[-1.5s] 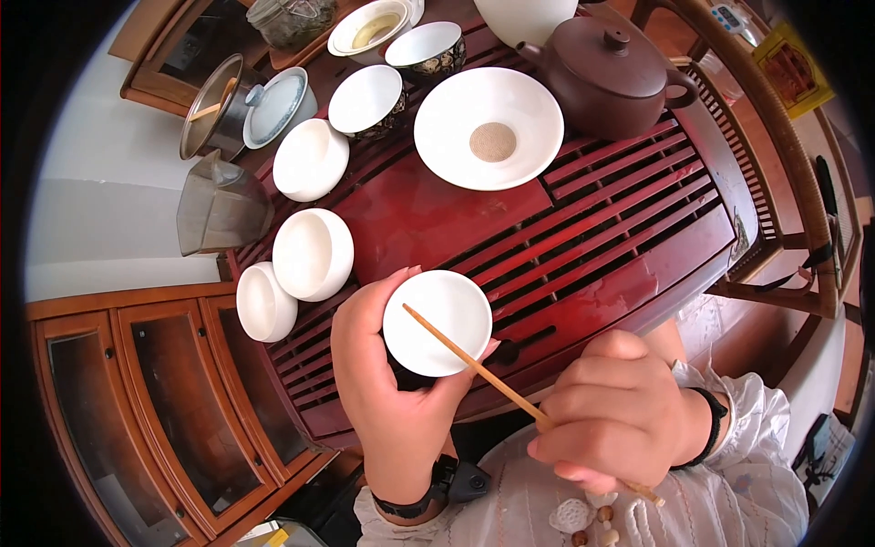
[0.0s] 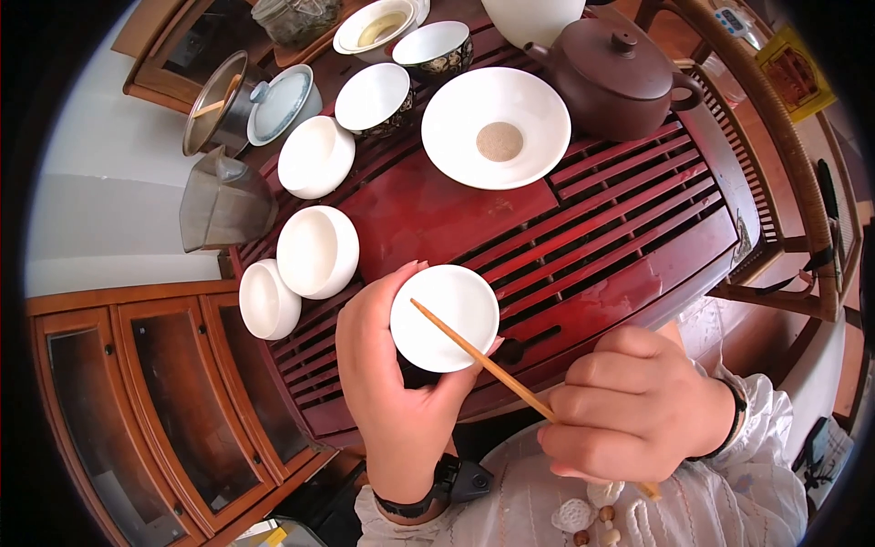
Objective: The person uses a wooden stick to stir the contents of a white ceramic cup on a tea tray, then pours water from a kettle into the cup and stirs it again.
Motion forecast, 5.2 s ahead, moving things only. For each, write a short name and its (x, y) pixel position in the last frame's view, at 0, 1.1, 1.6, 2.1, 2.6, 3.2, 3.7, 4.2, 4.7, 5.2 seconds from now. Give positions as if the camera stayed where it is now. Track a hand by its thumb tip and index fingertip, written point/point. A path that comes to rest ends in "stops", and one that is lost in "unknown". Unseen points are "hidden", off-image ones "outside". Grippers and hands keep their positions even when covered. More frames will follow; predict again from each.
thin wooden stick: (533, 401) (533, 402) (552, 389) (547, 392) (544, 398) (554, 391) (548, 395) (538, 402) (534, 401) (539, 409)
right hand: (563, 447)/(559, 432) (546, 456)/(552, 429) (548, 444)/(557, 422) (548, 447)/(554, 423) (543, 448)/(550, 428) (555, 445)/(563, 422) (545, 450)/(553, 424) (542, 453)/(549, 428) stops

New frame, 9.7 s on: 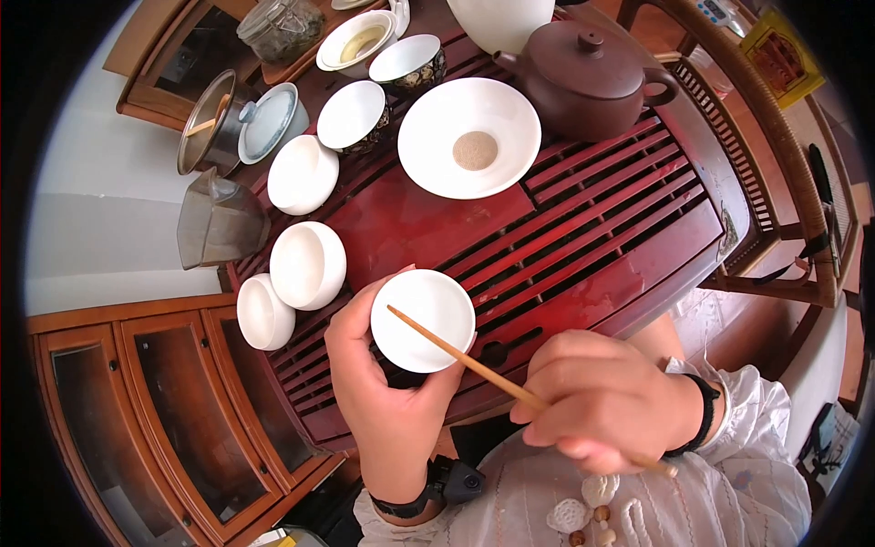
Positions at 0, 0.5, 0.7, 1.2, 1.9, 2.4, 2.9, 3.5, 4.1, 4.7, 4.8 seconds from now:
thin wooden stick: (528, 397) (530, 426) (538, 405) (528, 414) (522, 416) (516, 401) (533, 391) (525, 400) (518, 402) (523, 401) (520, 408)
left hand: (465, 338)/(382, 286) (463, 342)/(386, 289) (460, 344)/(384, 290) (465, 342)/(378, 290) (477, 343)/(386, 278) (469, 347)/(375, 278) (480, 345)/(384, 283) stops

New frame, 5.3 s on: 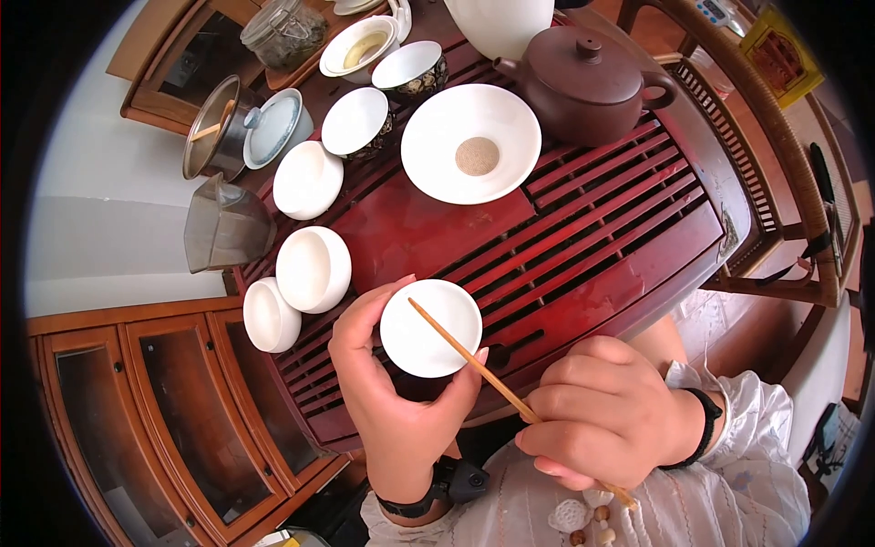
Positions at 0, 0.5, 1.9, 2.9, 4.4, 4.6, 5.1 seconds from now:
thin wooden stick: (520, 406) (514, 412) (520, 403) (508, 410) (513, 410) (506, 418) (507, 417)
left hand: (484, 351)/(383, 292) (484, 349)/(396, 278) (469, 351)/(387, 284) (486, 344)/(401, 280) (473, 344)/(389, 289) stops
right hand: (519, 456)/(525, 431) (518, 459)/(522, 436) (519, 459)/(532, 435) (512, 467)/(521, 447) (513, 459)/(526, 444) (505, 466)/(515, 445) (507, 471)/(512, 446)

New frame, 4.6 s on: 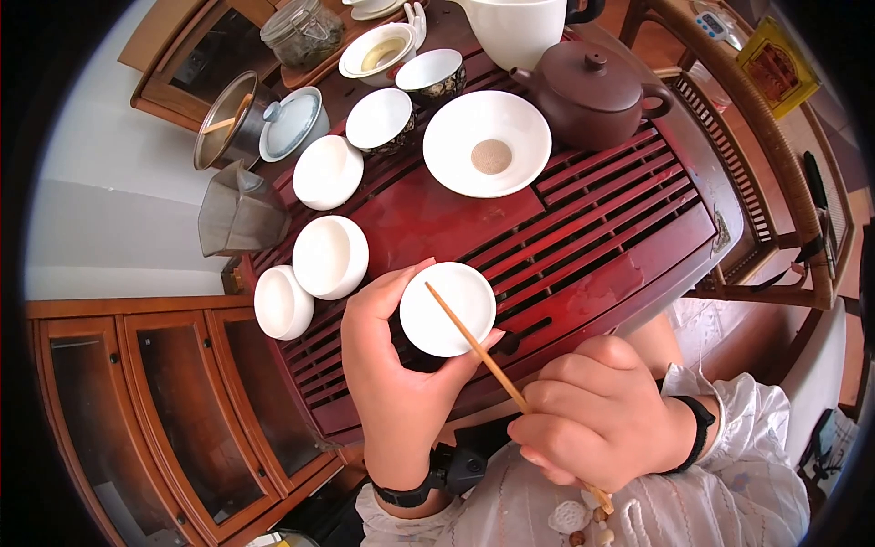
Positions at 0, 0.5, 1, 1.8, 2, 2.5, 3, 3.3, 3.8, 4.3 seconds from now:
small teacup with white interior: (447, 310) (449, 310) (452, 311) (446, 316) (450, 317) (442, 316) (443, 315) (440, 313) (439, 313) (427, 311)
thin wooden stick: (518, 398) (520, 397) (529, 394) (521, 394) (532, 394) (524, 390) (525, 397) (523, 396) (509, 399) (560, 409)
left hand: (482, 332)/(406, 274) (484, 333)/(407, 274) (484, 334)/(407, 275) (483, 339)/(427, 265) (492, 338)/(424, 267) (492, 334)/(419, 268) (489, 336)/(417, 271) (492, 333)/(414, 270) (493, 332)/(414, 270) (481, 326)/(387, 261)
right hand: (517, 448)/(528, 423) (518, 453)/(525, 424) (527, 447)/(534, 424) (525, 450)/(532, 423) (536, 439)/(540, 422) (525, 443)/(532, 423) (518, 450)/(532, 425) (513, 447)/(528, 426) (509, 451)/(517, 428) (573, 463)/(571, 444)

